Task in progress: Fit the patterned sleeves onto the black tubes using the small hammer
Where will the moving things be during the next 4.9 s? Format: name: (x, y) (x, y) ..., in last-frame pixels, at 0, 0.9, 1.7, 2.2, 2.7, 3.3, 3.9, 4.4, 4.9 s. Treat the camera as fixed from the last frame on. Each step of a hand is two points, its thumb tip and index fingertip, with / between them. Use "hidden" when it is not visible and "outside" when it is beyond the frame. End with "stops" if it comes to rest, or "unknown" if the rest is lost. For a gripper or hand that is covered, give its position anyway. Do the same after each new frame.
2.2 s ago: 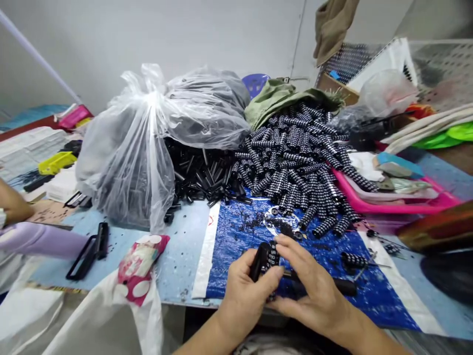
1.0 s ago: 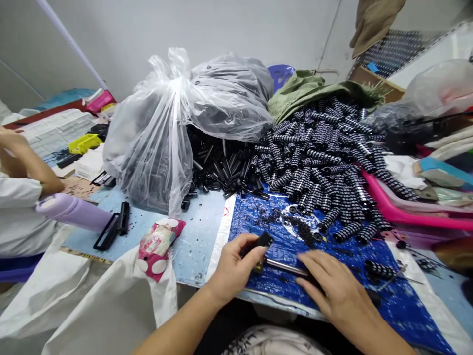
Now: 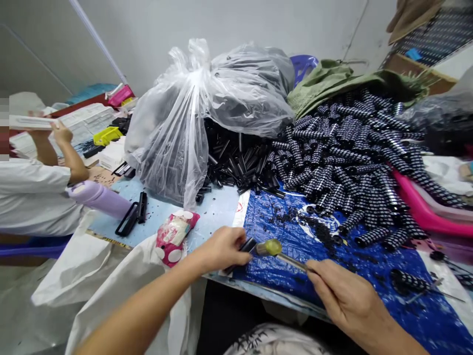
small hammer with yellow tip: (318, 273) (343, 262) stops
black-and-white patterned sleeve: hidden (366, 230) (367, 230) (358, 240) (338, 256) (300, 243) (329, 261) (324, 264) (328, 276)
black plastic tube: hidden hidden (257, 211) (273, 223) (265, 220) (284, 244) (307, 262) (305, 264) (303, 251)
left hand: (243, 262)/(234, 254) (274, 189)/(273, 194) (260, 213)/(252, 218) (277, 216)/(267, 226) (281, 220)/(273, 225) (307, 254)/(296, 255) (335, 283)/(315, 279) (334, 282)/(317, 279) (308, 236)/(311, 263)
right hand: (314, 280)/(304, 270) (387, 230)/(368, 224) (349, 231)/(379, 217) (383, 236)/(354, 212) (342, 226)/(317, 230) (342, 238)/(330, 230) (348, 238)/(335, 237) (336, 256)/(328, 243) (313, 308)/(343, 244)

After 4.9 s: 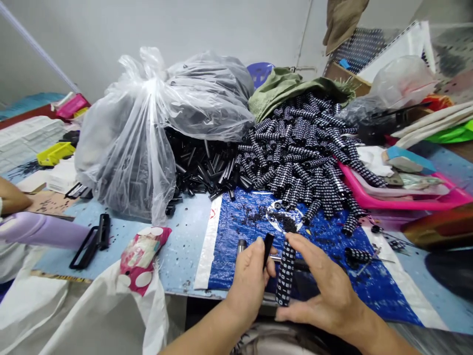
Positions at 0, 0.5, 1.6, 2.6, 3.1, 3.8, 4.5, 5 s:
small hammer with yellow tip: (297, 264) (297, 264) (275, 281) (281, 268) stops
black-and-white patterned sleeve: (286, 273) (276, 268) (223, 260) hidden hidden hidden hidden hidden
black plastic tube: (266, 252) (269, 263) (226, 255) hidden hidden hidden hidden hidden
black-and-white patterned sleeve: hidden hidden hidden hidden hidden (291, 251) (285, 257) (304, 295)
black plastic tube: hidden hidden hidden hidden (214, 214) (247, 241) hidden hidden
left hand: (267, 238)/(276, 262) (275, 246)/(276, 253) (236, 256)/(224, 256) (231, 194)/(235, 194) (219, 225)/(213, 219) (241, 246)/(248, 241) (255, 236)/(256, 240) (278, 316)/(282, 345)
right hand: (278, 307)/(294, 241) (274, 294)/(283, 244) (265, 282)/(254, 272) (313, 223)/(309, 217) (305, 216)/(296, 209) (287, 223)/(273, 233) (285, 228)/(272, 236) (300, 253)/(283, 265)

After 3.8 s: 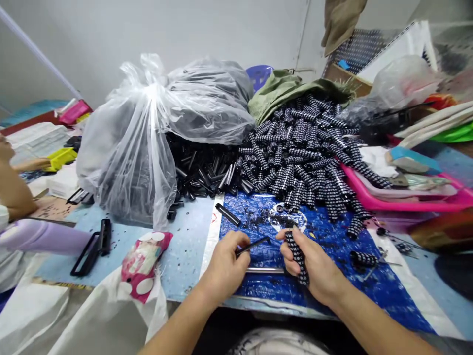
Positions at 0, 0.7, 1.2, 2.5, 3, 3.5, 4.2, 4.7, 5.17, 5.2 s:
black-and-white patterned sleeve: (297, 256) (291, 263) (314, 316) (298, 340) (299, 306) (291, 254) (274, 293) (255, 263) (225, 263) (225, 263)
black plastic tube: (228, 215) (228, 215) (228, 215) (228, 215) (228, 218) (273, 255) (267, 276) (250, 259) (225, 259) (224, 259)
left hand: (245, 251)/(252, 246) (260, 242)/(261, 245) (286, 325)/outside outside (231, 212)/(224, 219) (292, 261)/(283, 249) (268, 257)/(276, 273) (259, 258)/(260, 253) (238, 269)/(232, 263) (237, 269)/(231, 263)
right hand: (293, 228)/(278, 238) (291, 233)/(277, 241) (307, 260)/(290, 272) (288, 283)/(278, 297) (291, 259)/(277, 272) (296, 233)/(271, 235) (269, 323)/(286, 262) (275, 305)/(279, 250) (278, 272)/(270, 263) (277, 272)/(269, 264)

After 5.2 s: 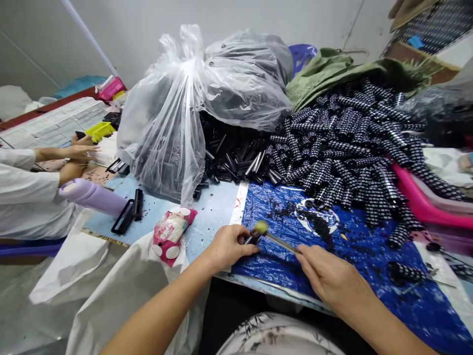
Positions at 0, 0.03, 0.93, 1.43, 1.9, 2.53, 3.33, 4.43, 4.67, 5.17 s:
black-and-white patterned sleeve: (250, 242) (249, 242) (153, 313) hidden hidden hidden hidden hidden hidden hidden
black-and-white patterned sleeve: hidden hidden hidden hidden hidden hidden (305, 238) (296, 247) (290, 248) (246, 233)
black plastic tube: hidden hidden hidden hidden (251, 164) (249, 219) (260, 222) (288, 234) (282, 245) (243, 230)
left hand: (259, 250)/(252, 243) (259, 250)/(252, 244) (236, 225)/(232, 216) (261, 157)/(265, 144) (258, 168)/(251, 170) (258, 218)/(249, 217) (269, 218)/(265, 229) (292, 223)/(295, 242) (292, 229)/(294, 236) (254, 234)/(253, 230)
right hand: (304, 260)/(296, 250) (303, 260)/(295, 251) (301, 262)/(300, 254) (404, 258)/(399, 248) (409, 209)/(428, 219) (394, 174)/(387, 170) (310, 206)/(291, 215) (291, 265)/(314, 225) (288, 267)/(303, 226) (303, 260)/(298, 251)

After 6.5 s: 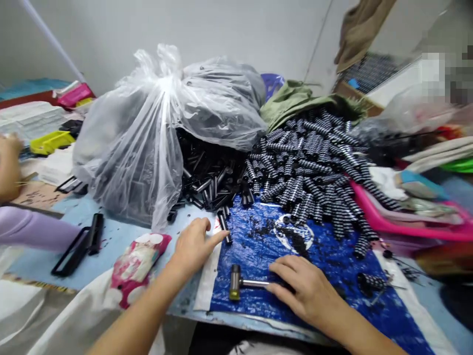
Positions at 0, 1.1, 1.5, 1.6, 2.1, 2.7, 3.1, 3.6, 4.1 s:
small hammer with yellow tip: (285, 289) (297, 286) (297, 286) (297, 286) (297, 286) (297, 286) (300, 286) (291, 297) (301, 284)
black-and-white patterned sleeve: hidden (306, 260) (296, 253) (292, 251) (282, 276) (276, 277) (230, 259) (226, 268) outside
black plastic tube: (225, 228) (243, 250) (280, 258) (277, 254) (273, 254) (269, 271) (230, 255) (228, 262) (128, 354)
left hand: (223, 233)/(210, 239) (249, 235)/(249, 237) (302, 266)/(291, 264) (301, 264)/(292, 266) (268, 248)/(276, 266) (281, 262)/(277, 262) (235, 264)/(232, 259) (238, 272)/(225, 260) (165, 347)/(171, 317)
right hand: (276, 280)/(273, 268) (306, 231)/(288, 238) (308, 234)/(282, 234) (305, 249)/(288, 225) (279, 293)/(297, 252) (272, 298)/(291, 250) (295, 288)/(287, 277) (276, 294)/(265, 286) (293, 286)/(288, 278)

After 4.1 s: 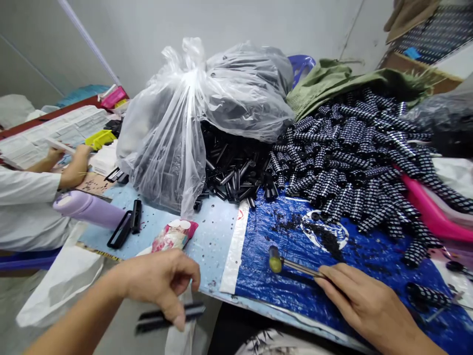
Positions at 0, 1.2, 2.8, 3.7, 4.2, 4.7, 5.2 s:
small hammer with yellow tip: (331, 279) (318, 271) (318, 271) (314, 276) (314, 302) (335, 272) (334, 276)
black-and-white patterned sleeve: hidden (355, 254) (308, 265) (255, 250) (252, 259) (159, 330) hidden
black plastic tube: hidden (236, 203) (296, 247) (252, 247) (255, 251) hidden hidden
left hand: (198, 314)/(201, 290) (238, 208)/(238, 198) (305, 247)/(303, 246) (264, 263)/(252, 257) (264, 261)/(252, 252) (222, 254)/(227, 250) (252, 218)/(251, 219)
right hand: (320, 280)/(314, 272) (354, 227)/(335, 233) (303, 289)/(320, 243) (309, 279)/(300, 266) (302, 301)/(288, 287) (326, 265)/(326, 253) (340, 208)/(329, 207)

